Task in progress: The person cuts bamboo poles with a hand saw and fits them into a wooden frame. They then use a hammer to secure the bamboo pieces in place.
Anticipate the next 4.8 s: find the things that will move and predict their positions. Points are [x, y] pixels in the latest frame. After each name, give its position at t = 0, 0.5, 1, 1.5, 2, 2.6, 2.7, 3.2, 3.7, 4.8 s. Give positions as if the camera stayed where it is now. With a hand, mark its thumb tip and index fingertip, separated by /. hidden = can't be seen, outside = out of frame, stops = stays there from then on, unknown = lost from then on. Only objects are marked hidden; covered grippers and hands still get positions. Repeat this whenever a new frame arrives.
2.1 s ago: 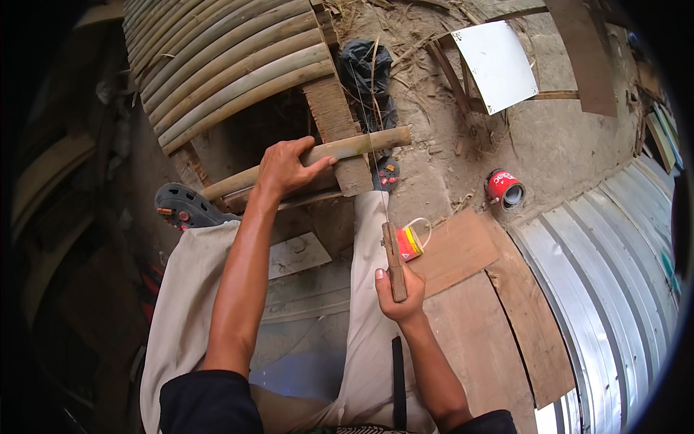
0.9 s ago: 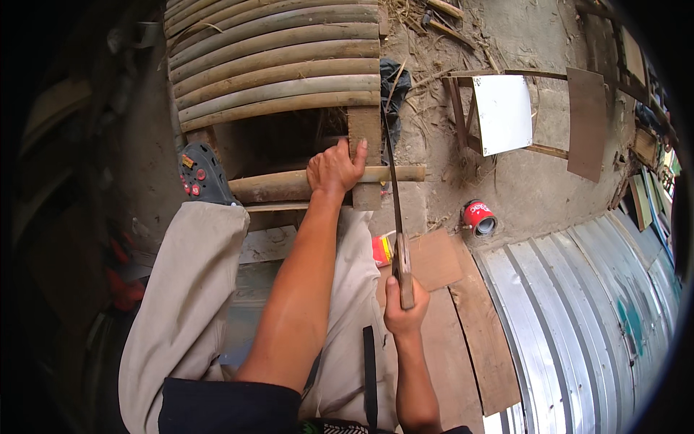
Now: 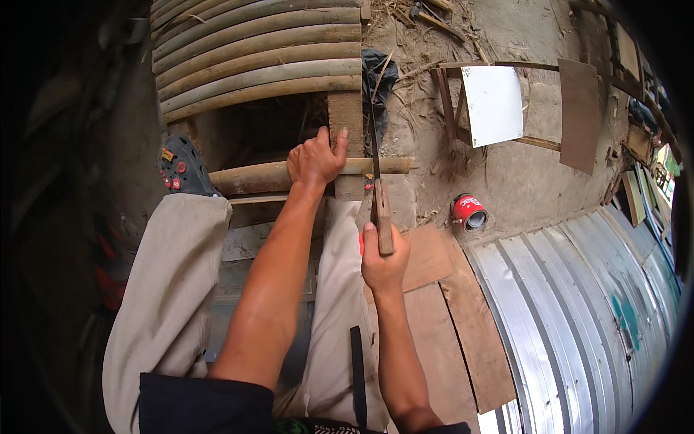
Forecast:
hand saw with wooden handle: [377, 176] [371, 168] [371, 168] [381, 249] [378, 256] [382, 234] [377, 176] [374, 164] [375, 174] [367, 285]
left hand: [344, 133]/[326, 142] [341, 130]/[323, 140] [354, 116]/[321, 103] [353, 119]/[322, 106] [349, 120]/[321, 107] [350, 117]/[321, 103] [349, 117]/[321, 104] [345, 117]/[317, 104] [344, 117]/[316, 105] [332, 115]/[300, 105]
right hand: [371, 235]/[371, 252] [357, 218]/[360, 230] [355, 222]/[359, 233] [372, 335]/[373, 341] [368, 339]/[368, 338] [373, 312]/[374, 322] [371, 241]/[371, 253] [365, 232]/[366, 248] [364, 236]/[366, 251] [355, 346]/[359, 333]

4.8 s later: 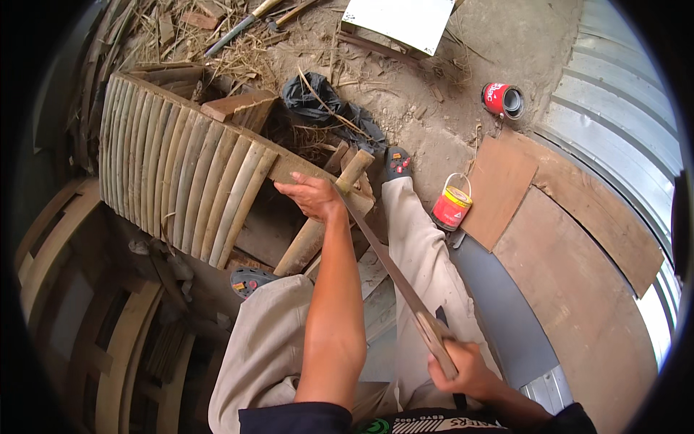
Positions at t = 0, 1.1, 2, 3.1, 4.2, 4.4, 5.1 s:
hand saw with wooden handle: [399, 280] [420, 238] [405, 259] [411, 268] [374, 220] [376, 200] [397, 218]
split bamboo slat: [322, 217] [320, 211] [316, 204] [330, 214] [334, 217] [333, 217] [323, 204]
left hand: [294, 172]/[276, 184] [328, 210]/[297, 195] [315, 215]/[309, 212] [331, 222]/[327, 217] [336, 223]/[331, 220] [336, 223]/[330, 219] [325, 209]/[323, 206]
right hand: [414, 336]/[415, 322] [440, 301]/[449, 306] [431, 323]/[441, 326] [434, 335]/[441, 340] [406, 279]/[410, 280] [397, 243]/[406, 252] [435, 292]/[432, 274]

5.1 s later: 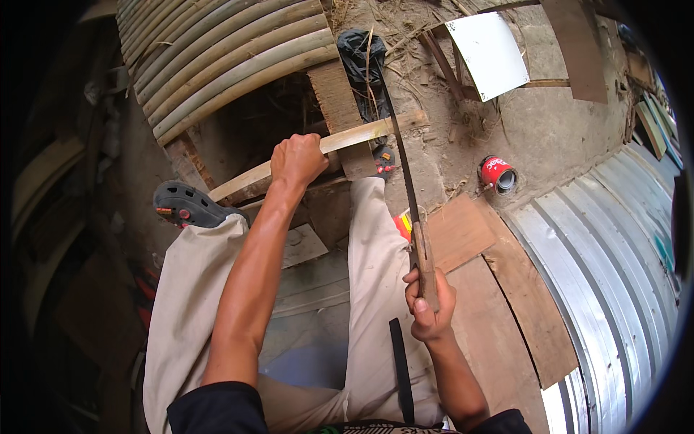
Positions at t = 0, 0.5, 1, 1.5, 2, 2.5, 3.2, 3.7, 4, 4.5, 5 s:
hand saw with wooden handle: [412, 201] [416, 193] [404, 177] [390, 133] [389, 131] [394, 143] [446, 192] [431, 201] [406, 215] [407, 198] [393, 167]
left hand: [315, 155]/[313, 151] [316, 159]/[314, 153] [316, 161]/[313, 154] [315, 160]/[314, 154] [315, 159]/[313, 153] [315, 150]/[312, 145] [321, 153]/[319, 133] [316, 149]/[312, 142] [317, 149]/[313, 144] stops
right hand: [420, 295]/[410, 278] [426, 276]/[420, 273] [410, 236]/[410, 236] [407, 208]/[405, 222] [408, 207]/[407, 218] [410, 219]/[407, 229] [462, 296]/[451, 303] [434, 297]/[428, 301] [413, 305]/[412, 307] [414, 287]/[413, 289] [409, 259]/[408, 263]

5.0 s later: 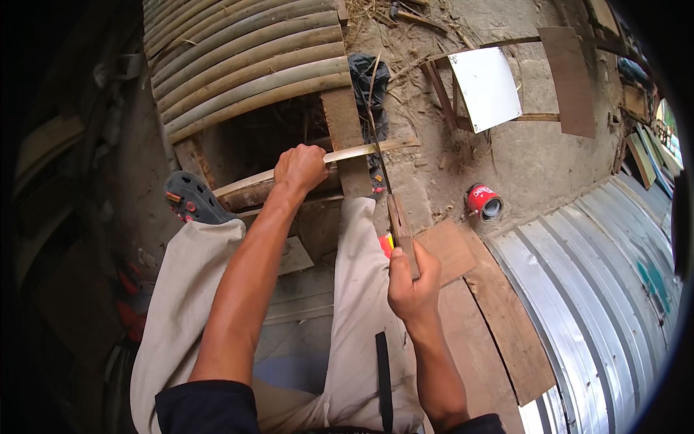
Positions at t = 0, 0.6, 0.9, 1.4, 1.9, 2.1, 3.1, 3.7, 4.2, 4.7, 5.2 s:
hand saw with wooden handle: [389, 190] [406, 245] [390, 196] [404, 227] [403, 245] [387, 191] [400, 230] [396, 213] [385, 227] [390, 208] [388, 177]
split bamboo slat: [313, 161] [315, 160] [313, 161] [314, 160] [314, 159] [314, 159] [315, 162] [314, 161] [311, 204] [316, 180] [314, 161]
left hand: [319, 166]/[319, 162] [319, 166]/[318, 162] [317, 165]/[318, 163] [317, 165]/[319, 161] [317, 165]/[317, 161] [317, 166]/[317, 162] [320, 167]/[319, 164] [318, 168]/[317, 163] [321, 205]/[320, 202] [328, 190]/[318, 182] [364, 145]/[324, 150]
right hand: [397, 272]/[396, 275] [407, 321]/[406, 325] [395, 277]/[393, 281] [409, 298]/[405, 304] [404, 322]/[401, 326] [389, 266]/[389, 272] [403, 301]/[401, 311] [397, 281]/[393, 285] [389, 268]/[386, 277] [387, 268]/[387, 278] [391, 235]/[390, 242]

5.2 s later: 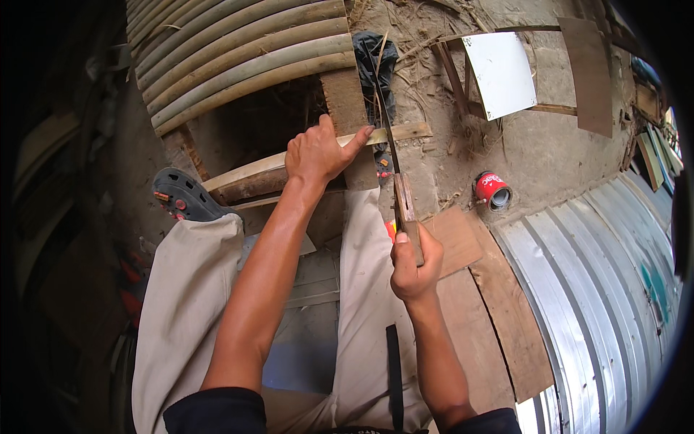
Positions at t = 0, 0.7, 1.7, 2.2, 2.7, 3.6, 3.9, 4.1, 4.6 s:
hand saw with wooden handle: [397, 171] [411, 232] [408, 228] [399, 180] [398, 156] [391, 142] [410, 241] [388, 137] [399, 177]
left hand: [370, 132]/[326, 137] [358, 127]/[326, 141] stops
right hand: [398, 237]/[397, 243] [417, 312]/[413, 315] [412, 300]/[407, 304] [403, 261]/[398, 264] [413, 240]/[406, 255] [399, 227]/[396, 236] [415, 313]/[409, 319] [400, 217]/[396, 229] [407, 243]/[401, 259]

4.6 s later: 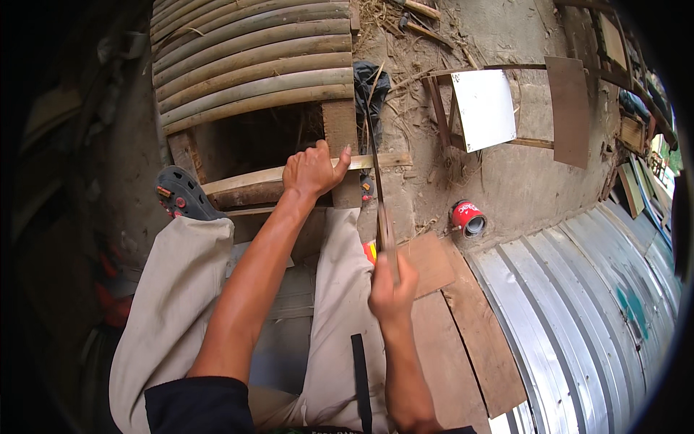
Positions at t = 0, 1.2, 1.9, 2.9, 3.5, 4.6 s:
hand saw with wooden handle: [381, 197] [373, 157] [404, 288] [422, 211] [411, 125] [281, 29]
split bamboo slat: [306, 169] [306, 169] [286, 171] [257, 172] [264, 132] [260, 123]
left hand: [348, 152]/[320, 161] [342, 147]/[315, 155] [332, 146]/[308, 156] [316, 169]/[298, 160] [219, 181]/[196, 177] [187, 148]/[179, 146]
right hand: [384, 255]/[378, 270] [377, 226]/[374, 234] [391, 338]/[387, 335] [417, 267]/[419, 265] [385, 204]/[394, 200] [358, 118]/[375, 107]

